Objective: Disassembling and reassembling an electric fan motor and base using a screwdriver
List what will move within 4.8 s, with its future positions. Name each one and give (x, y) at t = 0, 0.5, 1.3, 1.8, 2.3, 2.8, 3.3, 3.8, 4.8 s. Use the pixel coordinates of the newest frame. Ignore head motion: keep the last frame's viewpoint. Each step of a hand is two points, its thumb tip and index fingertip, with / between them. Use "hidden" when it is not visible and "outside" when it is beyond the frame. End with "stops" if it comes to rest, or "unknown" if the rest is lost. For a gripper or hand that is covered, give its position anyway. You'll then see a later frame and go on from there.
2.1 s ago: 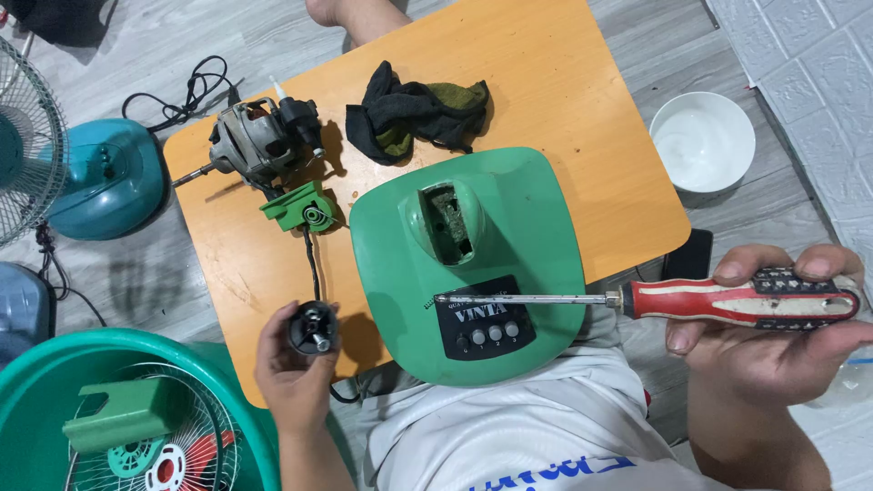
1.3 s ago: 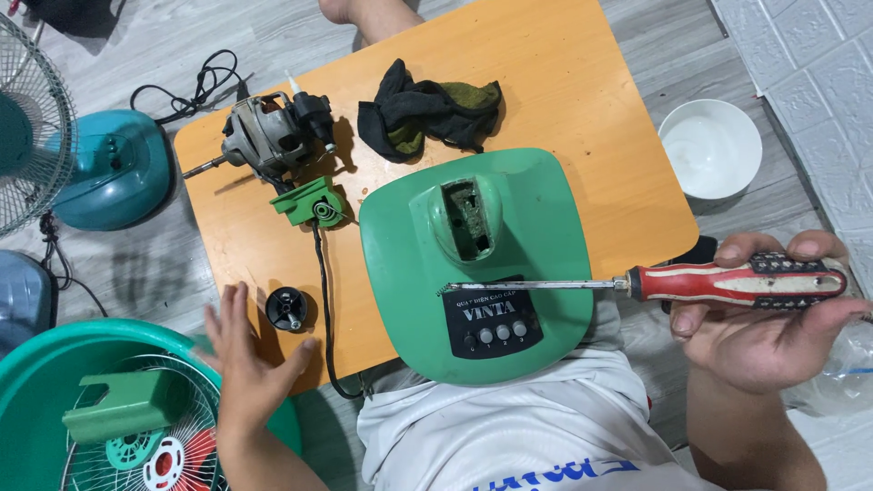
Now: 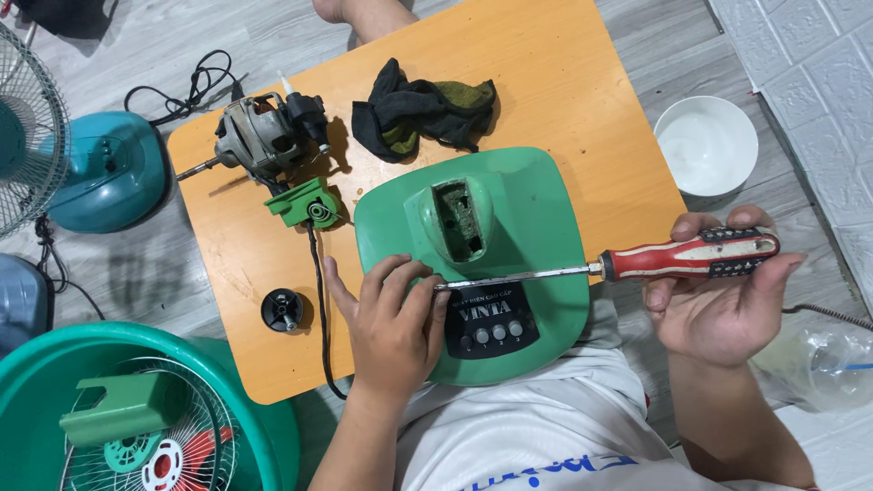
red and white handled screwdriver: (617, 265) (667, 247) (621, 150) (587, 160) stops
small dark metal spring: (436, 288) hidden hidden (444, 388) (459, 364) hidden hidden hidden hidden
left hand: (445, 288)/(439, 284) (423, 331)/(436, 342) (384, 398)/(415, 408) (457, 398)/(476, 414) (463, 370)/(483, 375) (459, 367)/(484, 350) (457, 368)/(486, 359) (423, 364)/(460, 372) (417, 371)/(424, 390)
right hand: (790, 259)/(738, 222) (838, 238)/(791, 206) (617, 222)/(619, 190) (575, 300)/(589, 299) (484, 393)/(476, 378) (476, 376)/(470, 365) (471, 371)/(469, 363) (532, 419)/(562, 417) (527, 442)/(496, 453)

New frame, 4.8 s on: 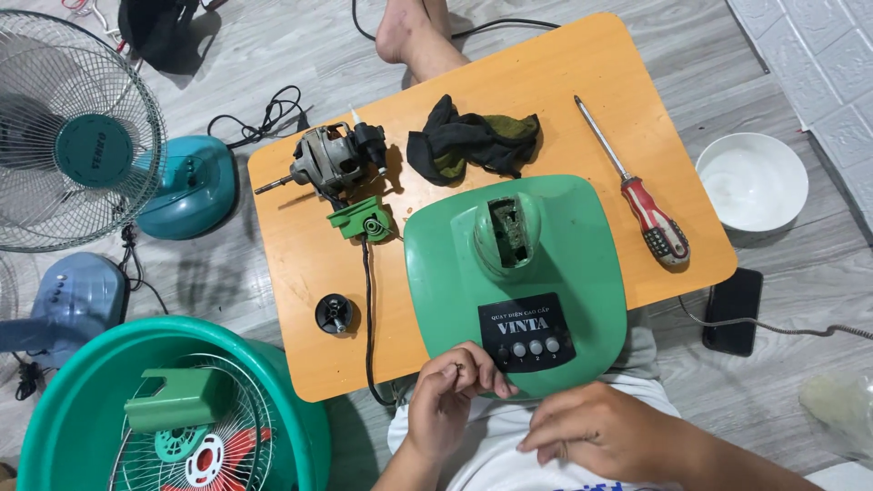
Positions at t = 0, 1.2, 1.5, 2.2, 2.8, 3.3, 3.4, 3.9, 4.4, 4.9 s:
left hand: (455, 372)/(462, 392) (518, 421)/(523, 410) (515, 426)/(519, 408) (516, 409)/(527, 407) (516, 401)/(528, 393) (512, 387)/(525, 368) (507, 382)/(521, 360) (499, 371)/(509, 354) (496, 366)/(502, 353) (499, 370)/(504, 361)
right hand: (562, 450)/(531, 456) (516, 433)/(524, 413) (513, 433)/(520, 412) (513, 411)/(496, 392) (520, 406)/(515, 393) (564, 305)/(554, 286) (529, 274)/(536, 263) (526, 265)/(521, 242) (509, 236)/(502, 223) (507, 240)/(503, 230)

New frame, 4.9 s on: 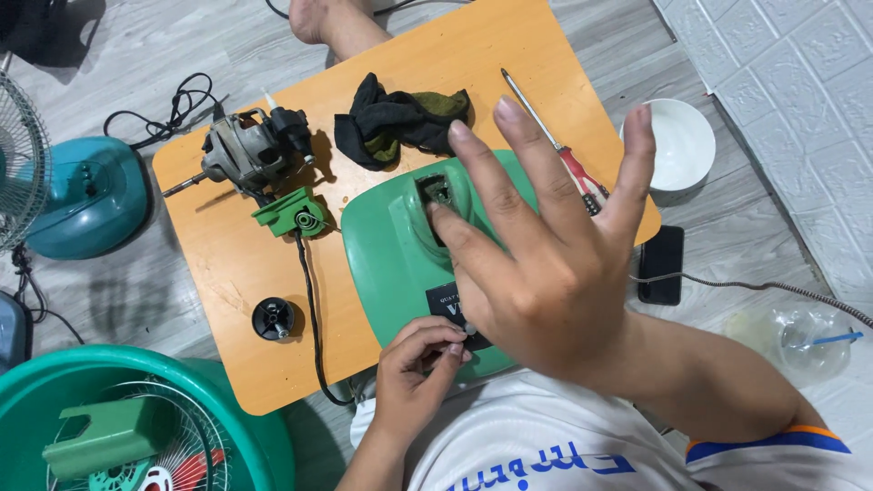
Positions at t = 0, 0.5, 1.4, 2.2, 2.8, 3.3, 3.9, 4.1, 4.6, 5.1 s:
left hand: (458, 352)/(462, 342) (460, 354)/(464, 346) (463, 355)/(466, 346) (460, 352)/(462, 342) (463, 353)/(465, 341) (463, 351)/(464, 344) (338, 295)/(317, 269) (274, 217)/(232, 201) (320, 182)/(259, 190) (292, 201)/(259, 198)
right hand: (448, 215)/(443, 205) (458, 212)/(451, 215) (454, 249)/(438, 187) (453, 218)/(453, 218) (460, 222)/(452, 207) (458, 235)/(455, 211) (585, 344)/(565, 316) (604, 314)/(599, 282) (573, 310)/(561, 279) (563, 310)/(552, 282)

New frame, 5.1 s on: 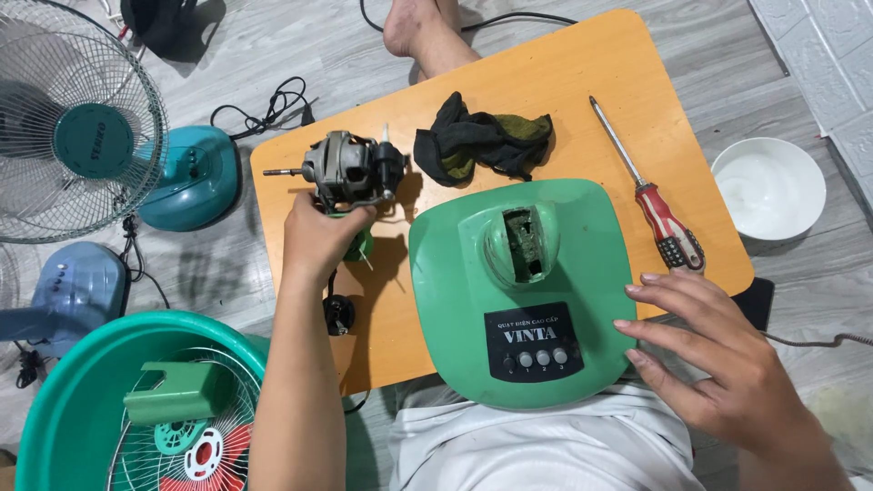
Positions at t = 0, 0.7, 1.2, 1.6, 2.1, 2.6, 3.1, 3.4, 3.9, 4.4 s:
fan motor with green neck and cable: (349, 169) (233, 221) (362, 381) hidden hidden hidden hidden (719, 149) (684, 214) (638, 338)
left hand: (367, 212)/(336, 205) (279, 338)/(261, 252) (255, 388)/(313, 290) (433, 306)/(322, 320) (499, 468)/(424, 321) (412, 404)/(429, 397) (513, 439)/(509, 450) (528, 439)/(520, 452) (532, 442)/(525, 456) (541, 450)/(537, 464)
right hand: (631, 361)/(623, 330) (609, 409)/(590, 375) outside/(549, 186) (407, 450)/outside unknown

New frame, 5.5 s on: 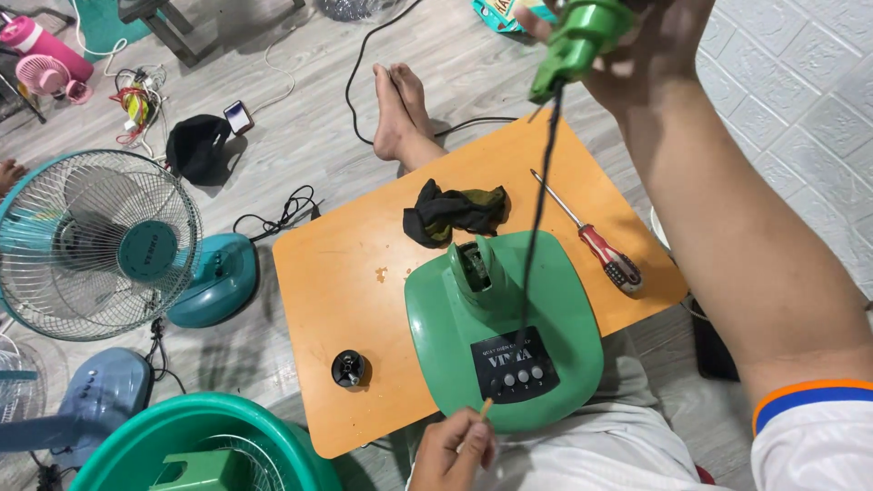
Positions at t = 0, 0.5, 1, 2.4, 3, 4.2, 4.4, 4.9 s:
fan motor with green neck and cable: (589, 16) (562, 99) (502, 146) (471, 142) stops
left hand: (485, 426)/(488, 449) (533, 467)/outside (541, 466)/outside (477, 328)/(487, 334) (457, 283)/(429, 260) (462, 278)/(451, 274) (471, 280)/(457, 271) (450, 296)/(449, 279)
right hand: outside (571, 98)/(548, 99) (488, 160)/(534, 111) (496, 246)/(496, 239) (464, 244)/(459, 239) (468, 247)/(466, 251) (480, 248)/(474, 256) (465, 258)/(484, 260)

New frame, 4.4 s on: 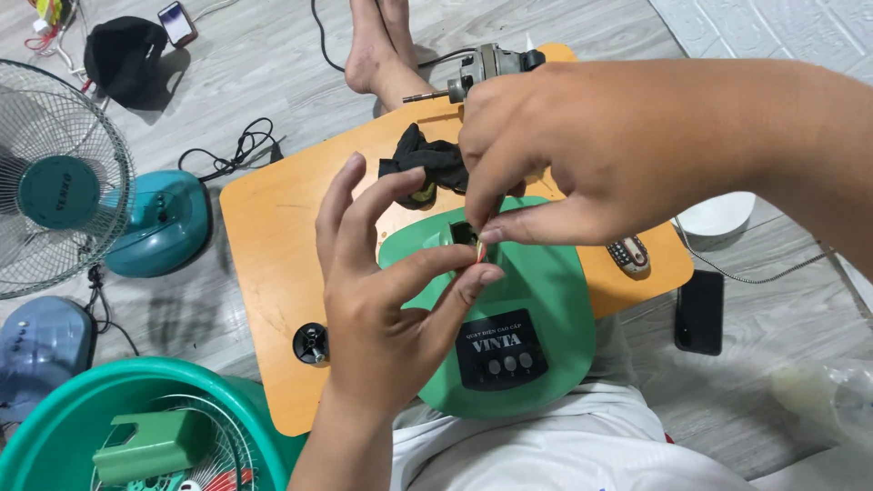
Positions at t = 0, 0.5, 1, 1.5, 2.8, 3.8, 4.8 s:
left hand: (495, 272)/(479, 260) (459, 281)/(465, 267) (478, 296)/(429, 256) (472, 292)/(426, 249) (484, 299)/(427, 218) (499, 291)/(481, 301) (478, 295)/(464, 279)
right hand: (513, 232)/(503, 242) (489, 241)/(512, 243) (479, 253)/(488, 245) (486, 274)/(502, 274) (491, 291)/(477, 242) (509, 207)/(511, 203) (458, 215)/(458, 222)

